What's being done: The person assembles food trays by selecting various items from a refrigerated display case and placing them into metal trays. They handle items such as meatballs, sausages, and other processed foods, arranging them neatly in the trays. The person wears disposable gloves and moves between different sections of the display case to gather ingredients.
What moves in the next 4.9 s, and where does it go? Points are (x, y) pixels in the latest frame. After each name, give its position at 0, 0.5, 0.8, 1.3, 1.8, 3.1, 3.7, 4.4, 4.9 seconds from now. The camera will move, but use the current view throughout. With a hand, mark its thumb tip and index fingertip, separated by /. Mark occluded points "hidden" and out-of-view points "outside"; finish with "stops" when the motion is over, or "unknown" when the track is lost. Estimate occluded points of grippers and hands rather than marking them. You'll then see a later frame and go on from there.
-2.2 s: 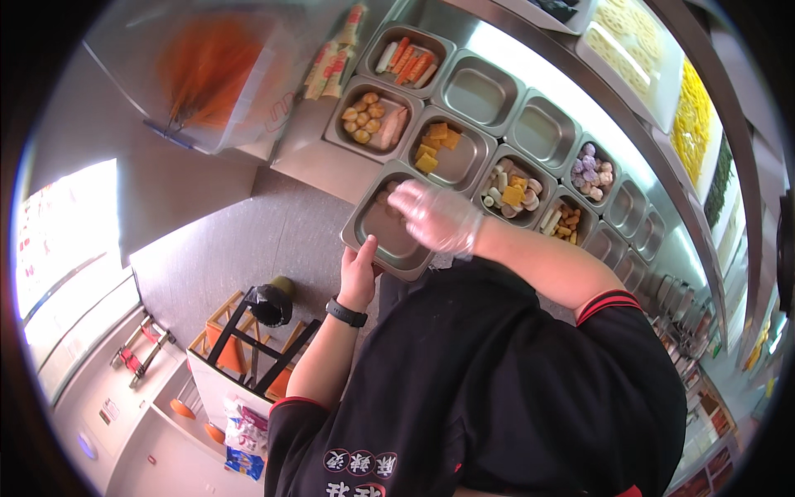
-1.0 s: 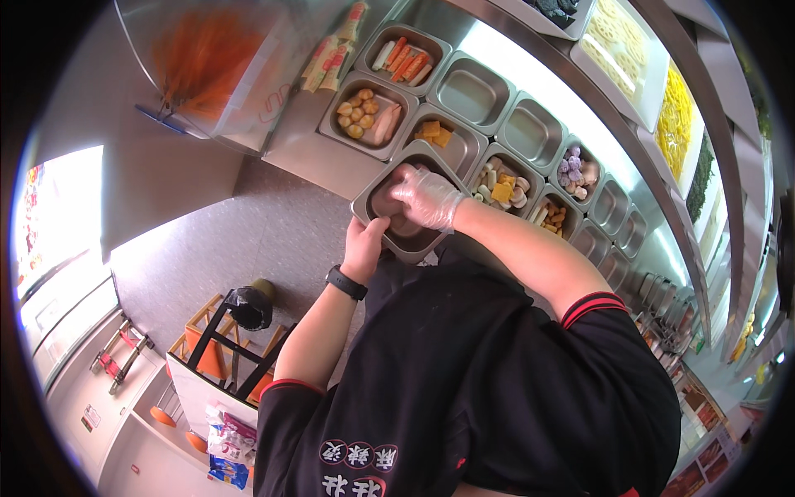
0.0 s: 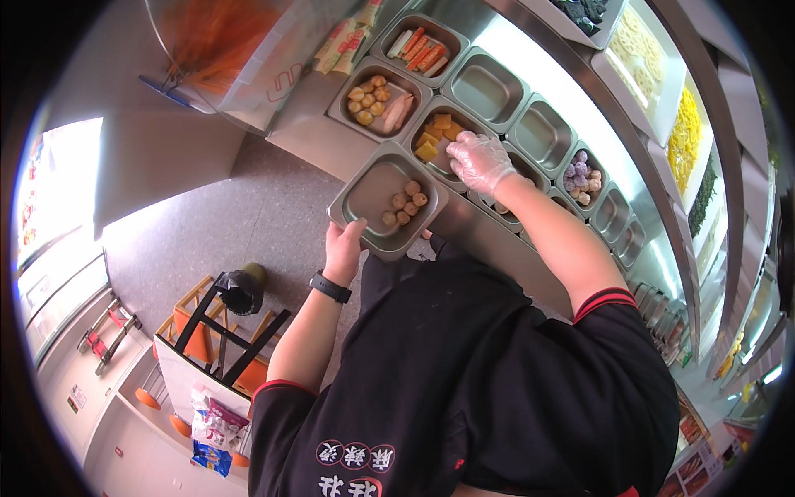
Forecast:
steel tray: (388, 203) (394, 207) (394, 209) (417, 197) (402, 197) (396, 199) (390, 207) stops
handful of small meatballs: (406, 203) (415, 197) (420, 193) (430, 187) (448, 157) hidden hidden (449, 160) (449, 160)
small meatball: hidden hidden hidden (431, 209) (411, 173) (408, 175) (439, 160) hidden hidden
left hand: (360, 219)/(362, 209) (369, 225)/(373, 214) (371, 228)/(375, 216) (391, 209)/(393, 199) (376, 214)/(378, 203) (372, 215)/(374, 206) (363, 225)/(367, 217) (356, 223)/(357, 213) (356, 227)/(356, 216)
right hand: (460, 162)/(456, 156) (415, 221)/(412, 217) (414, 212)/(415, 205) (434, 190)/(435, 187) (456, 158)/(444, 150) (430, 175)/(428, 172) (449, 158)/(447, 151) (510, 201)/(516, 172) (504, 190)/(506, 179)

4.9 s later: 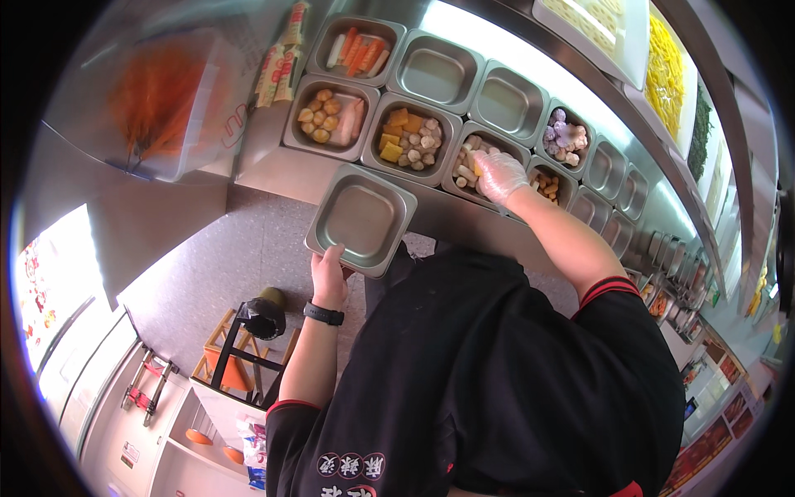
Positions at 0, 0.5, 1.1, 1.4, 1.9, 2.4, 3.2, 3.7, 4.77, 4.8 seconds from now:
steel tray: (360, 220) (356, 220) (340, 231) (335, 232) (331, 190) (394, 213) (488, 225) (522, 254) stops
steel tray of meatballs and luncheon meat: hidden hidden hidden (623, 289) (623, 289) (620, 285) (607, 280) (575, 260) (337, 236) (338, 237)
yellow fish tofu squares: (478, 166) (391, 132) (389, 142) (394, 130) stops
handful of small meatballs: hidden hidden hidden hidden hidden hidden (610, 267) (588, 243) (333, 214) (334, 212)
left hand: (339, 245)/(338, 234) (336, 248)/(335, 237) (322, 260)/(321, 248) (308, 256)/(307, 249) (310, 214)/(321, 198) (363, 234)/(373, 217) (459, 235)/(459, 236) (484, 262)/(473, 246) (325, 262)/(323, 237) (326, 263)/(323, 239)
right hand: (482, 171)/(482, 159) (397, 139)/(391, 126) (402, 149)/(396, 127) (408, 145)/(402, 125) (544, 273)/(558, 259) (624, 304)/(632, 301) (605, 298)/(603, 297) (584, 291)/(579, 294) (354, 234)/(344, 224) (355, 234)/(345, 224)

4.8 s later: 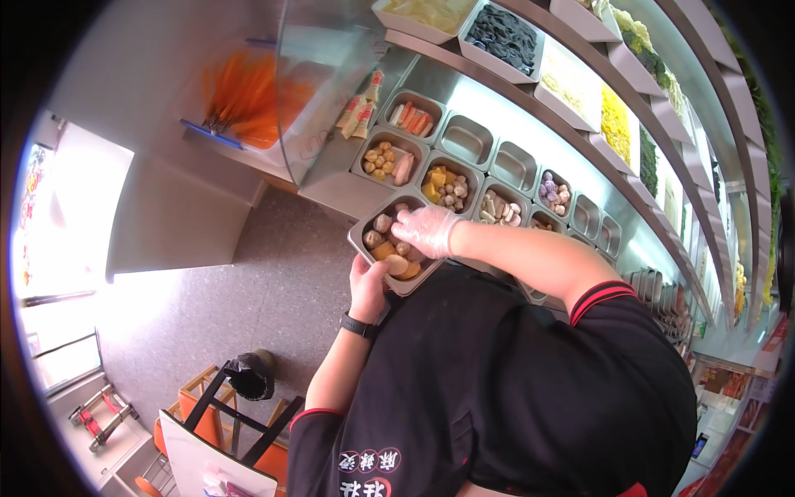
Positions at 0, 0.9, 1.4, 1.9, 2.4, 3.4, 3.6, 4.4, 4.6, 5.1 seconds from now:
steel tray of meatballs and luncheon meat: (396, 242) (402, 235) (387, 246) (389, 251) (396, 252) (411, 240) (410, 237) (388, 253) (387, 254) (372, 256)
handful of small meatballs: (401, 216) (459, 184) (450, 195) (450, 197) (463, 185) (463, 185) (463, 185) hidden hidden hidden
few small meatballs: hidden (429, 229) (412, 239) (415, 241) (423, 241) hidden hidden (450, 193) (457, 191) (457, 191)
left hand: (385, 260)/(383, 243) (389, 255)/(381, 242) (377, 275)/(367, 260) (378, 279)/(368, 262) (387, 279)/(376, 264) (405, 262)/(399, 246) (404, 258)/(398, 244) (378, 280)/(371, 269) (377, 282)/(369, 270) (362, 285)/(355, 271)
right hand: (414, 238)/(407, 230) (466, 191)/(462, 191) (456, 201)/(456, 200) (459, 194)/(456, 191) (471, 167)/(465, 157) (445, 247)/(438, 241) (442, 242)/(437, 235) (452, 203)/(449, 197) (466, 193)/(460, 186) (470, 194)/(468, 192)

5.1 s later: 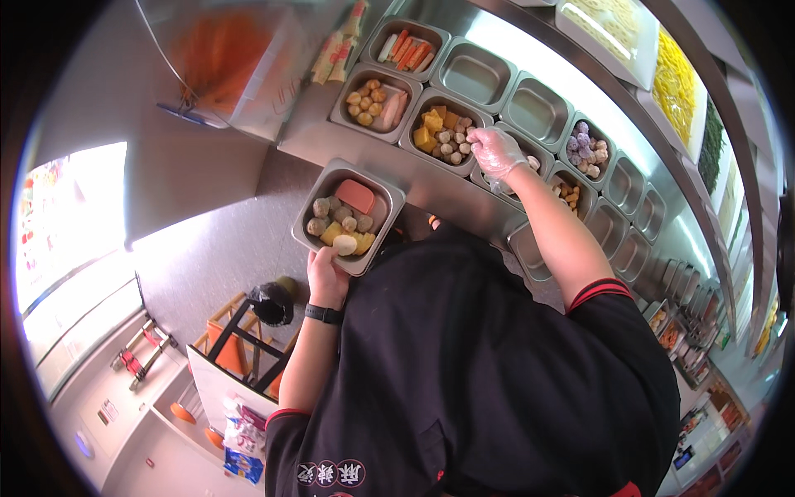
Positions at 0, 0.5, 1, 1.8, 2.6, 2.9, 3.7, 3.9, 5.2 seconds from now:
steel tray: (530, 252) (545, 244) (548, 244) (654, 295) (657, 267) (655, 246) (664, 265) stops
steel tray of meatballs and luncheon meat: (348, 216) (316, 220) (415, 227) (598, 302) (655, 310) (645, 341) (665, 344) (661, 338) (677, 336)
left hand: (334, 249)/(331, 231) (310, 225)/(316, 207) (379, 211)/(391, 198) (502, 256)/(506, 242) (574, 270)/(577, 260) (559, 320)/(558, 302) (603, 304)/(602, 295) (604, 299)/(602, 290) (631, 306)/(627, 299)
right hand: (473, 142)/(472, 139) (528, 238)/(528, 234) (538, 290)/(542, 292) (642, 309)/(634, 311) (646, 280)/(644, 278) (640, 251)/(641, 258) (664, 323)/(660, 319) (657, 342)/(655, 339) (650, 347)/(647, 348)

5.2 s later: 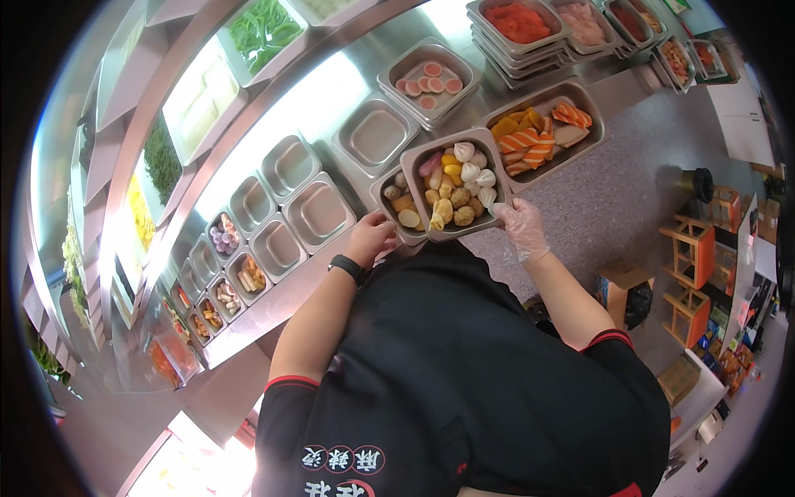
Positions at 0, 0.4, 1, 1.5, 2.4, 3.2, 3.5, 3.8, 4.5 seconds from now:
steel tray of meatballs and luncheon meat: (400, 205) (421, 180) stops
steel tray of white, yellow and fried fish balls: (456, 185) (496, 147) (419, 202) (421, 196) (416, 214) (409, 223) (399, 223) (383, 225) (258, 286)
handful of white fish balls: (472, 173) (514, 137) (434, 188) (436, 184) (420, 183) (417, 202) (405, 214) (399, 177) (252, 274)
left hand: (394, 224)/(393, 219) (370, 234)/(369, 230) (396, 234)/(401, 231) (403, 227)/(405, 224) (391, 235)/(396, 234) (391, 243)/(394, 244) (382, 245)/(387, 242) (366, 250)/(372, 242) (256, 302)/(259, 294)
right hand: (494, 207)/(494, 212) (533, 177)/(532, 176) (461, 206)/(462, 213) (465, 211)/(484, 206) (434, 207)/(427, 197) (428, 220)/(432, 214) (416, 215)/(410, 213) (395, 188)/(395, 177) (257, 280)/(246, 263)

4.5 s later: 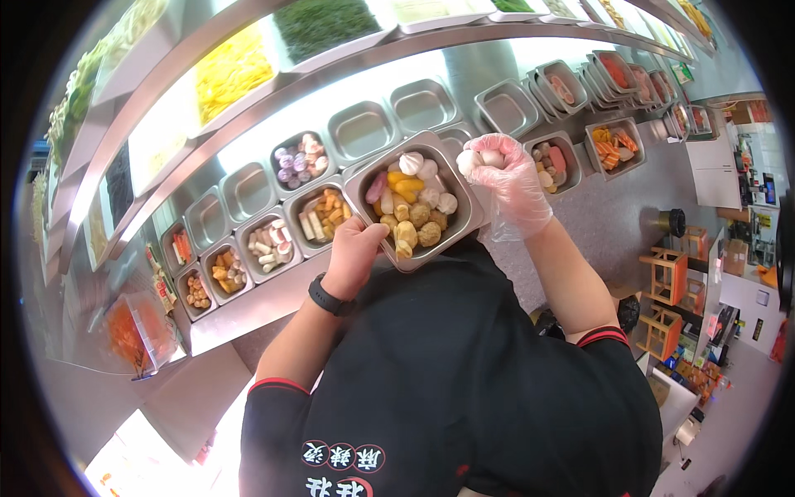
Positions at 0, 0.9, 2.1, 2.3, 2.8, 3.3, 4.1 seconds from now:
steel tray of white, yellow and fried fish balls: (411, 201) (332, 232) (383, 220) (375, 223) (371, 244) (432, 235) (479, 209)
handful of white fish balls: (478, 160) (401, 181) (434, 203) (423, 213) (434, 213) (441, 213) (465, 182)
left hand: (382, 229)/(387, 220) (331, 257)/(335, 257) (365, 244)/(371, 240) (361, 251)/(366, 246) (365, 265)/(371, 263) (415, 256)/(413, 251) (462, 267)/(464, 271)
right hand: (469, 173)/(471, 147) (401, 198)/(389, 173) (444, 210)/(426, 200) (433, 221)/(416, 210) (414, 252)/(401, 238) (524, 259)/(522, 246) (539, 300)/(535, 287)

